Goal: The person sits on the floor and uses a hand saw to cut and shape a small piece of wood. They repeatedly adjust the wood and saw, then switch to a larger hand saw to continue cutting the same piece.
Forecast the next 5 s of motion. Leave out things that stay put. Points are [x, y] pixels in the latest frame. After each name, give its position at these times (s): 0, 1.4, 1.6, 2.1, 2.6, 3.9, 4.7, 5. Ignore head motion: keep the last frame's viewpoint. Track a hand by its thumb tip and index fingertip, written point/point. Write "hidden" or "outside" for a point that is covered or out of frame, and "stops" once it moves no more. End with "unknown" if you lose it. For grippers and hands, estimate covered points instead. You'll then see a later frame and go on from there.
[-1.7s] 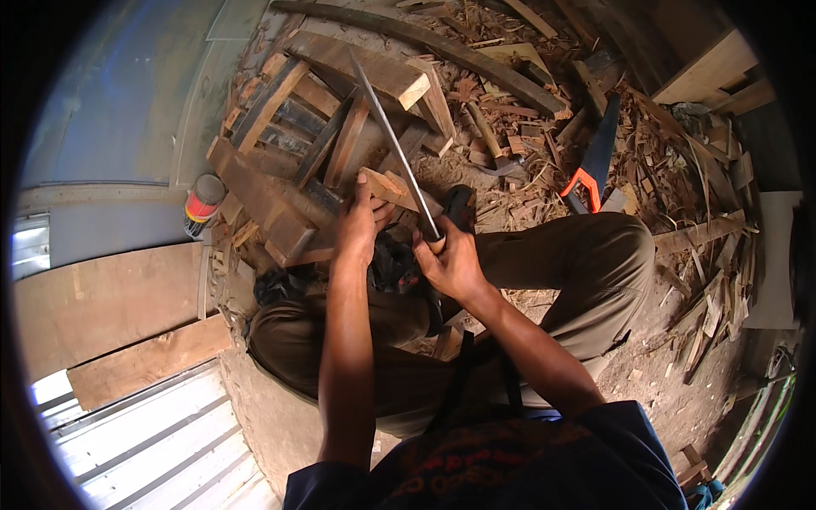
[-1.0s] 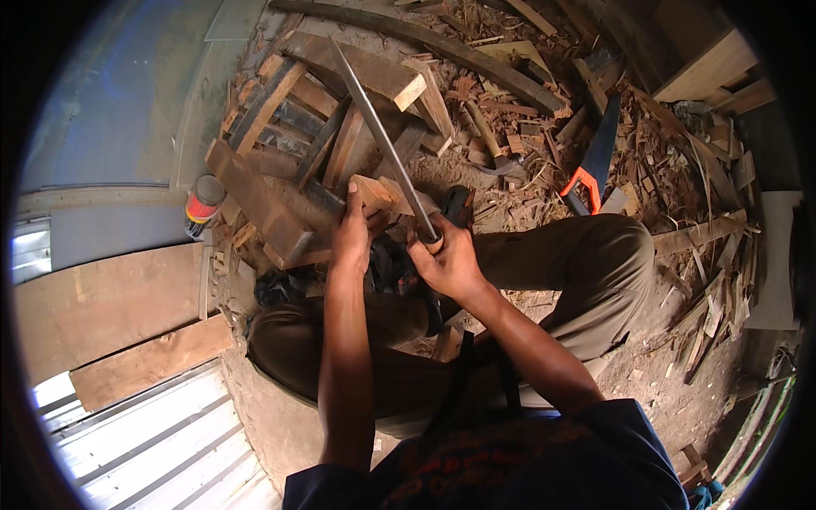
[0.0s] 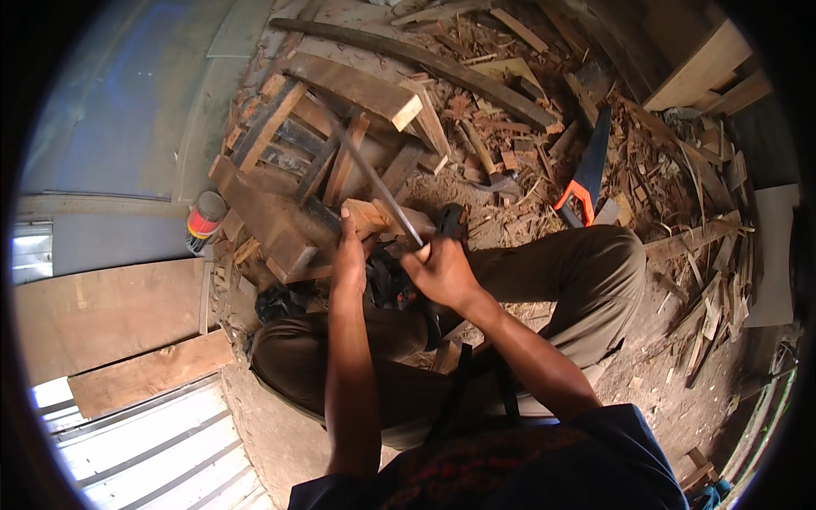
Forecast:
machete with wooden handle: [379, 185] [385, 220] [395, 217] [386, 227] [407, 222] [430, 206] [538, 205] [538, 200]
notched wooden plank: [386, 219] [396, 225] [395, 225] [393, 222] [395, 214] [389, 229] [386, 197] [404, 188]
left hand: [344, 207]/[362, 211] [346, 217]/[361, 219] [350, 218]/[367, 220] [348, 214]/[365, 216] [349, 204]/[360, 205] [351, 224]/[344, 219] [225, 184]/[227, 136] [240, 168]/[273, 108]
right hand: [410, 257]/[415, 264] [417, 276]/[426, 282] [411, 273]/[420, 269] [420, 278]/[432, 274] [441, 271]/[460, 270] [447, 262]/[458, 271] [513, 229]/[489, 226] [511, 227]/[490, 225]

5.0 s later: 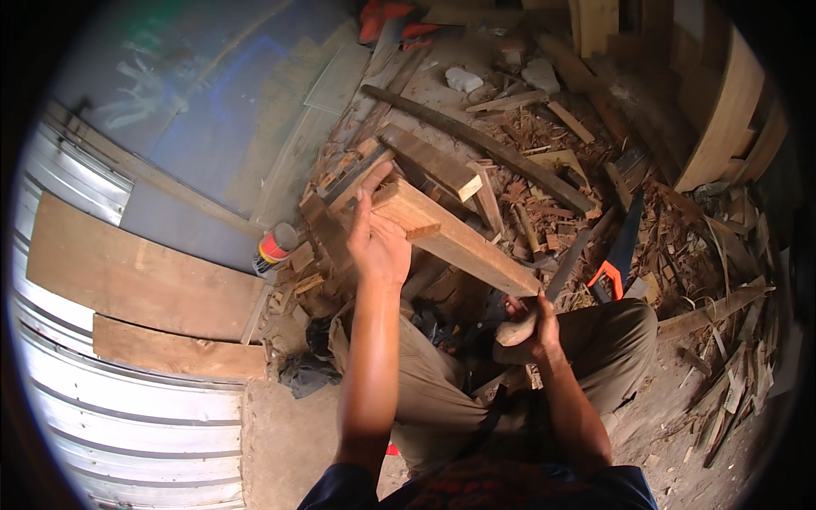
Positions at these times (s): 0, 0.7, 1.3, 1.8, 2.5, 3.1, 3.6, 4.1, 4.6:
machete with wooden handle: [565, 270] [540, 289] [515, 285] [521, 283] [523, 266] [511, 186] [468, 201] [441, 271] [426, 301]
notched wooden plank: [456, 242] [495, 245] [480, 255] [467, 257] [440, 253] [463, 260] [443, 251] [448, 298] [446, 323]
left hand: [357, 193]/[380, 164] [478, 177]/[471, 147] [480, 183]/[454, 151] [403, 194]/[416, 170] [391, 218]/[412, 202] [422, 215]/[465, 218] [432, 237]/[425, 235] [430, 295]/[426, 292] [428, 331]/[428, 333]
right hand: [541, 292]/[524, 291] [522, 298]/[509, 301] [501, 309]/[492, 317] [504, 307]/[502, 322] [498, 311]/[497, 321] [485, 276]/[501, 263] [473, 254]/[486, 250] [460, 322]/[465, 313] [462, 350]/[467, 343]

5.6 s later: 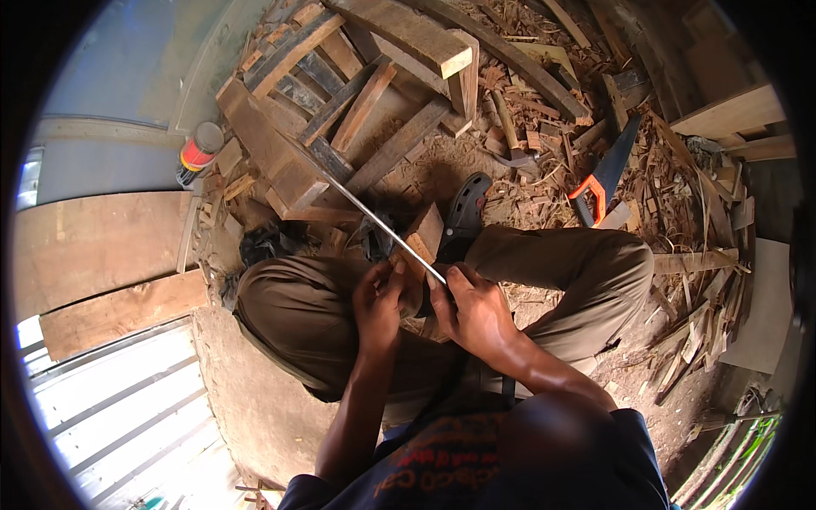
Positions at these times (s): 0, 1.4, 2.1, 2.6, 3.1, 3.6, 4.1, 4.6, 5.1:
machete with wooden handle: [376, 221] [402, 238] [394, 243] [411, 255] [397, 221] [409, 234] [408, 212] [401, 231] [400, 232]
left hand: [400, 267]/[399, 265] [405, 271]/[404, 270] [411, 277]/[410, 274] [412, 277]/[411, 272] [409, 272]/[409, 269] [406, 272]/[407, 266] [399, 259]/[399, 256] [382, 248]/[373, 237] [382, 251]/[374, 239]
right hand: [436, 289]/[441, 278] [454, 287]/[458, 278] [459, 293]/[465, 284] [461, 297]/[468, 289] [459, 284]/[469, 281] [459, 286]/[470, 282] [457, 285]/[469, 281] [448, 282]/[458, 283] [440, 278]/[448, 276]

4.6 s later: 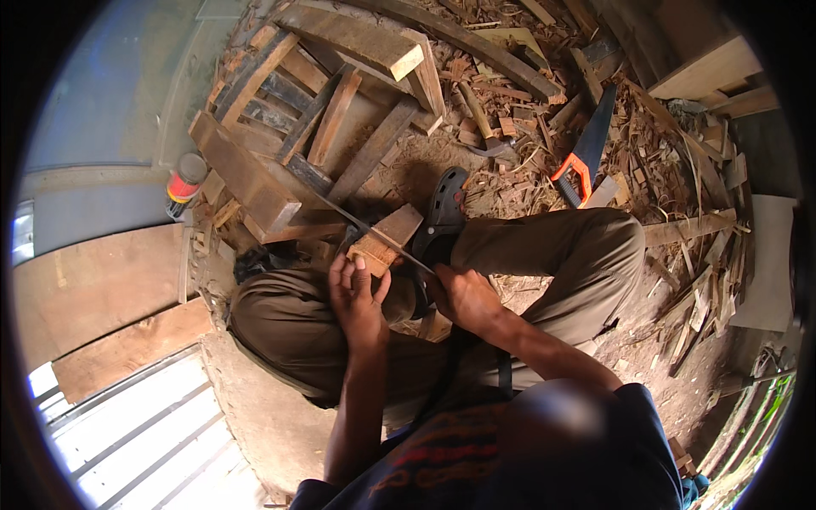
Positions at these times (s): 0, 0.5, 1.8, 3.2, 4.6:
machete with wooden handle: [379, 235] [376, 236] [377, 223] [372, 227] [424, 209]
notched wooden plank: [388, 238] [390, 234] [390, 237] [409, 242] [385, 229]
left hand: [359, 255]/[351, 245] [360, 258]/[352, 247] [358, 259]/[350, 248] [389, 271]/[385, 260] [354, 249]/[344, 237]
right hand: [432, 280]/[443, 279] [422, 277]/[429, 274] [424, 273]/[430, 266] [435, 284]/[442, 277] [446, 248]/[460, 252]

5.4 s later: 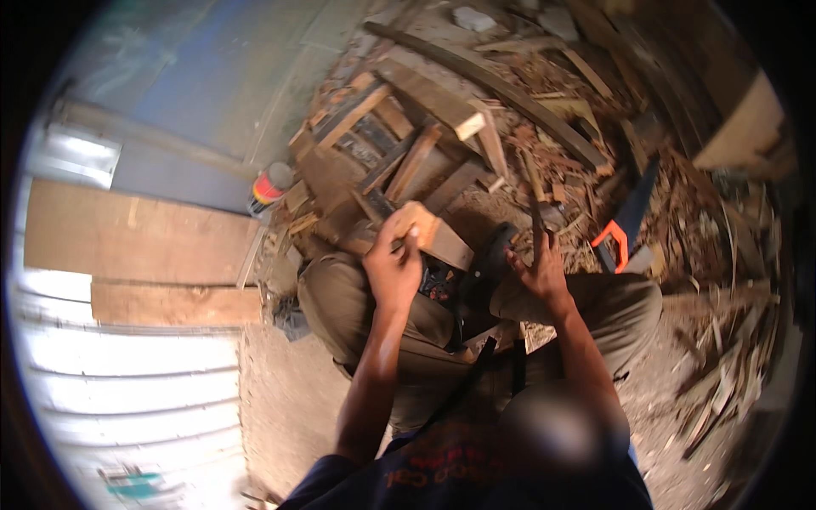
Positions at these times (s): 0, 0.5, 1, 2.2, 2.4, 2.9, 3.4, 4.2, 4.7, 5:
machete with wooden handle: [537, 223] [491, 227] [399, 237] stops
notched wooden plank: [433, 236] [476, 169] [398, 157] [394, 170] [391, 169] [390, 163] [388, 157] [375, 149] [387, 154] [390, 157]
left hand: [416, 230]/[403, 211] [435, 170]/[427, 147] [359, 223]/[342, 196] [341, 206]/[330, 219] [340, 209]/[334, 220] [344, 214]/[334, 209] [340, 208]/[322, 190] [323, 183]/[321, 193] [335, 203]/[322, 198] [340, 213]/[326, 207]
right hand: [513, 260]/[538, 227] [458, 193]/[487, 163] [426, 116]/[424, 132] [436, 164]/[453, 146] [396, 198]/[392, 161] [388, 186]/[382, 155] [400, 169]/[381, 147] [389, 148]/[372, 127] [409, 158]/[384, 139] [410, 160]/[383, 145]

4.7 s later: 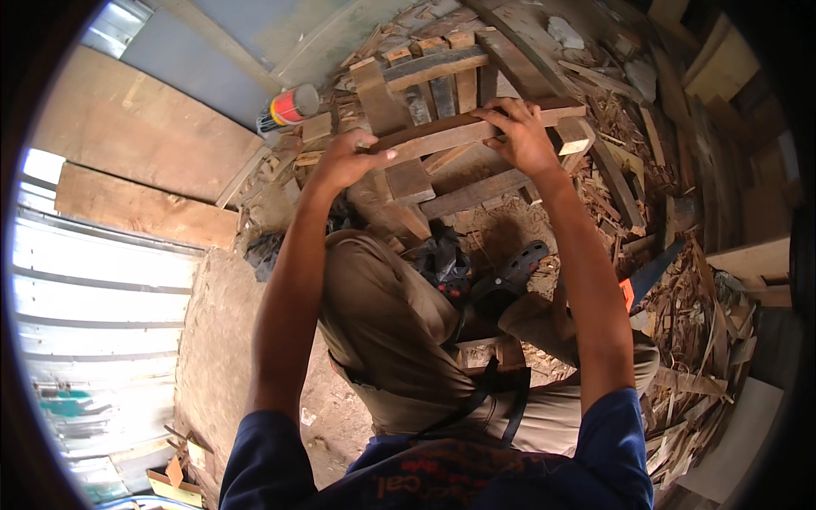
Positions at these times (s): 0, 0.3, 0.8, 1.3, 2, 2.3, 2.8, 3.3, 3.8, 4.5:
left hand: [390, 156]/[369, 144] [390, 170]/[372, 156] [386, 155]/[373, 159] [402, 191]/[384, 160] [432, 193]/[373, 163] [430, 194]/[373, 160] [431, 192]/[373, 161] [432, 191]/[373, 163] [430, 197]/[379, 167] [435, 197]/[369, 162]
right hand: [488, 143]/[474, 113] [489, 146]/[473, 118] [553, 146]/[600, 127] [457, 166]/[452, 116] [465, 143]/[450, 121] [465, 143]/[450, 121] [463, 160]/[447, 117] [430, 160]/[417, 130] [441, 155]/[418, 134] [453, 159]/[420, 136]

